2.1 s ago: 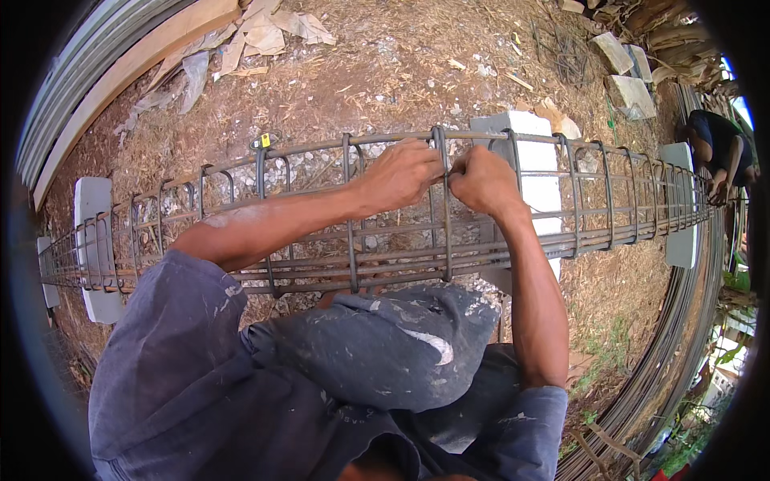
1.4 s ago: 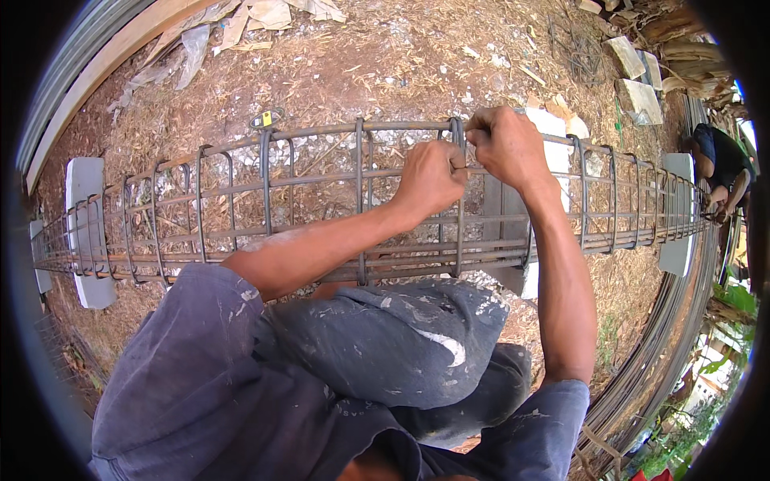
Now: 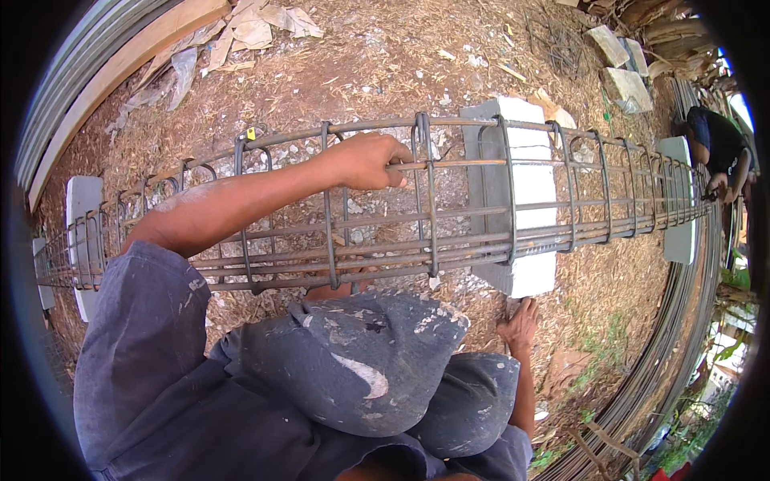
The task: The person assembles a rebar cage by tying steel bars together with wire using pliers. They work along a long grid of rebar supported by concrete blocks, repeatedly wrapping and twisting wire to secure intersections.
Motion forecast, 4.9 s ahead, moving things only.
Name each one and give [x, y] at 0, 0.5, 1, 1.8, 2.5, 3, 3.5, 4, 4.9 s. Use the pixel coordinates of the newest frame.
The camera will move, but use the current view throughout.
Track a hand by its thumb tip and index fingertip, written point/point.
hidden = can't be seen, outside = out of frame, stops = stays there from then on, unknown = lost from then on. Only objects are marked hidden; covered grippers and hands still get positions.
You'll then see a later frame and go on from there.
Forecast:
steel tying pliers: [511, 310] [586, 352] [587, 325] [608, 296] [489, 149] [499, 158] [509, 110] [470, 97] [471, 94]
thin tie wire strand: [443, 154] [443, 154] [443, 154] [443, 154] [441, 145] hidden hidden hidden [432, 38]
left hand: [404, 185]/[403, 168] [389, 177]/[388, 168] [388, 176]/[384, 162] [430, 181]/[426, 183] [441, 182]/[433, 183] [453, 166]/[452, 122] [491, 146]/[484, 128] [476, 136]/[462, 114] [490, 118]/[486, 138]
right hand: [504, 318]/[526, 299] [608, 365]/[608, 350] [592, 324]/[610, 296] [605, 276]/[599, 269] [543, 136]/[488, 129] [535, 162]/[523, 152] [488, 190]/[517, 190] [472, 8]/[475, 21] [580, 11]/[470, 20]

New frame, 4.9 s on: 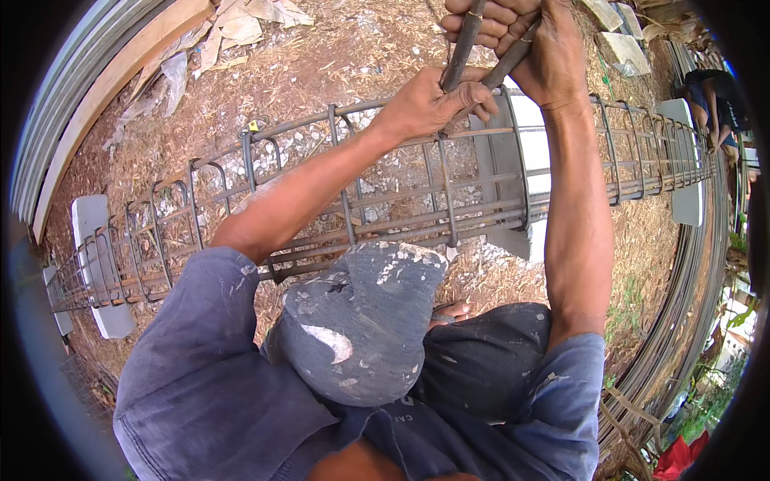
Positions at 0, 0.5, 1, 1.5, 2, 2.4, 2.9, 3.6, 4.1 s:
steel tying pliers: [473, 66] [474, 80] [486, 67] [475, 57] [466, 50] [456, 66] [437, 6] [569, 290] hidden
thin tie wire strand: [431, 14] [395, 35] outside outside outside outside outside [638, 328] hidden
left hand: [494, 88]/[491, 108] [489, 111]/[490, 96] [506, 121]/[488, 116] [502, 71]/[474, 55] [482, 66]/[478, 74] [474, 91]/[471, 91] [462, 77]/[444, 51] [511, 285]/[529, 267] [503, 304]/[499, 300]
right hand: outside outside/[460, 9] outside outside outside [468, 5]/outside outside/[439, 6] [641, 301]/[631, 293] [535, 332]/[523, 330]

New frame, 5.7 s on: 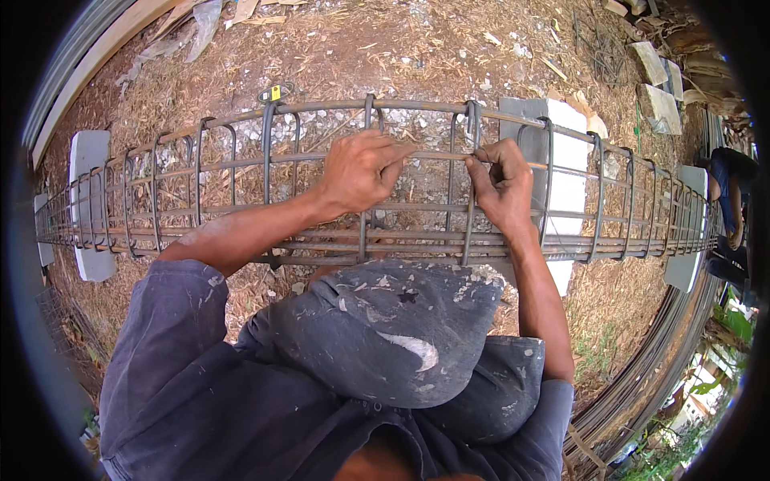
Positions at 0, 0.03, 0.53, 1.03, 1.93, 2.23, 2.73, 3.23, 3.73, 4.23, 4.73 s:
thin tie wire strand: [439, 149] [439, 150] [481, 205] [482, 229] [484, 213] [511, 234] [502, 235] [480, 209] [484, 224] [483, 209] [471, 193]
left hand: [394, 163]/[412, 151] [396, 162]/[412, 150] [435, 212]/[434, 179] [451, 242]/[451, 196] [467, 222]/[447, 210] [466, 223]/[448, 214] [463, 216]/[454, 201] [472, 193]/[470, 172] [469, 191]/[468, 181] [484, 201]/[483, 199] [490, 158]/[484, 168]
right hand: [471, 162]/[481, 158] [472, 161]/[480, 158] [529, 212]/[535, 218] [479, 261]/[502, 221] [476, 258]/[497, 220] [542, 257]/[542, 246] [523, 257]/[518, 248] [488, 218]/[483, 215] [496, 243]/[493, 235] [484, 220]/[478, 216] [467, 222]/[461, 221]

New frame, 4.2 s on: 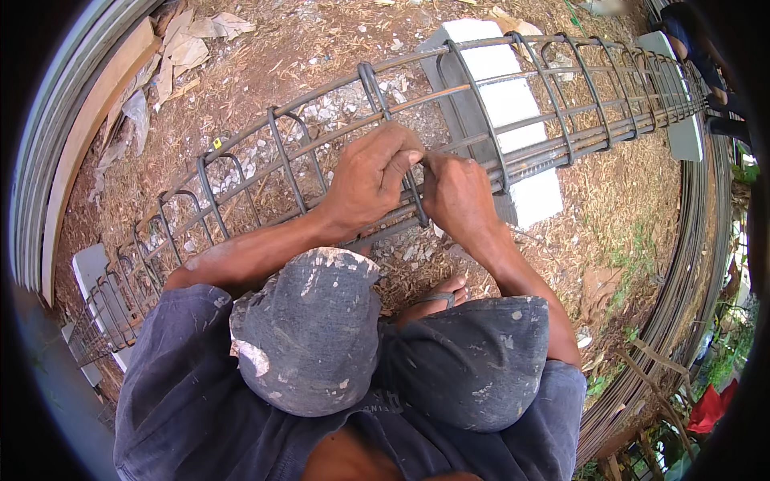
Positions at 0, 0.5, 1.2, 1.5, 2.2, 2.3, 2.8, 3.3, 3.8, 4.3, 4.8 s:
thin tie wire strand: [425, 162] [406, 153] [499, 180] [520, 192] hidden hidden hidden hidden [541, 200] [537, 199] [556, 231]
left hand: [412, 154]/[412, 152] [403, 110]/[404, 123] [390, 157]/[387, 161] [358, 211]/[367, 200] [367, 176]/[376, 171] [365, 165]/[378, 165] [371, 176]/[374, 172] [389, 177]/[392, 171] [381, 167]/[382, 162] [370, 172]/[373, 163] [378, 167]/[377, 162]
right hand: [436, 173]/[430, 171] [417, 182]/[414, 185] [404, 181]/[405, 170] [398, 177]/[398, 169] [389, 186]/[396, 182] [386, 187]/[391, 179] [385, 189]/[386, 177] [384, 192]/[379, 171] [387, 195]/[382, 169] [392, 197]/[390, 171] [398, 201]/[393, 170]

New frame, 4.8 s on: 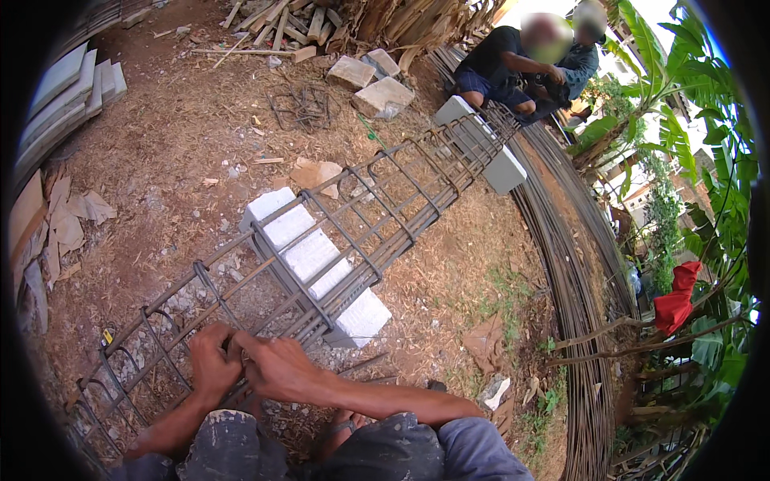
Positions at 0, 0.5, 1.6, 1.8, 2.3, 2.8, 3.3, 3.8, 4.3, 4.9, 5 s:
steel tying pliers: [365, 369] [365, 369] [365, 369] [365, 369] [365, 369] [368, 386] [340, 322] [292, 307] [289, 314] [307, 287] [301, 273]
thin tie wire strand: [387, 336] [415, 351] [258, 288] [232, 274] [240, 299] [240, 299] [240, 299] [240, 299] [242, 310] hidden hidden
left hand: [234, 342]/[233, 338] [245, 346]/[241, 345] [241, 343]/[233, 335] [256, 334]/[246, 336] [215, 353]/[212, 349] [216, 371]/[215, 362] [258, 348]/[260, 332] [270, 351]/[266, 343] [253, 340]/[238, 311] [318, 309]/[308, 295] [313, 303]/[312, 293]
right hand: [257, 365]/[245, 342] [273, 372]/[273, 359] [233, 338]/[238, 332] [327, 296]/[319, 285] [372, 390]/[352, 363] [389, 401]/[381, 387] [393, 311]/[335, 304] [325, 287]/[282, 286] [314, 287]/[300, 279] [318, 314]/[282, 272] [325, 273]/[280, 245]

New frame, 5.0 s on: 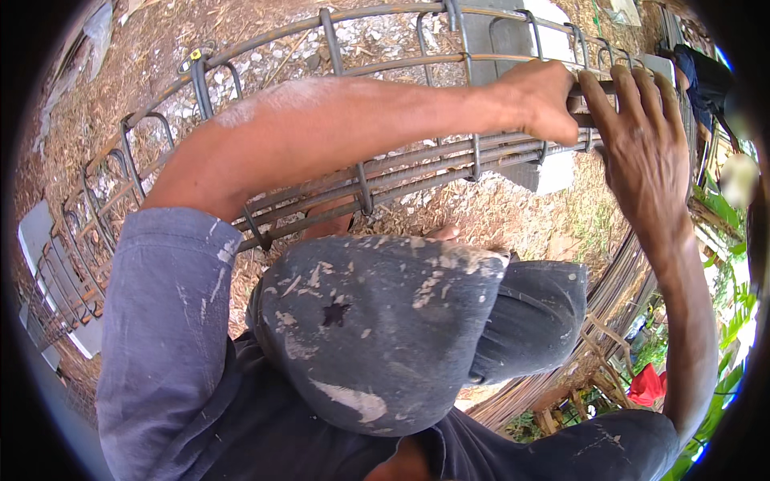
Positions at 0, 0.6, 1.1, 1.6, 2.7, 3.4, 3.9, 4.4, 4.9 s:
steel tying pliers: [575, 106] [549, 178] [585, 147] [553, 183] [553, 147] [617, 249] [647, 299] [660, 420] outside
left hand: [563, 137]/[558, 125] [539, 200]/[573, 172] [560, 155]/[577, 137] [575, 199]/[613, 176] [574, 171]/[580, 155] [574, 241]/[588, 222] [600, 331]/[600, 318] outside/[542, 480] outside
right hand: [610, 134]/[601, 79] [557, 235]/[570, 240] [613, 153]/[609, 132] [572, 210]/[567, 214] [613, 181]/[613, 174] [616, 271]/[579, 302] [627, 325]/[588, 328] [598, 439]/[596, 412] outside

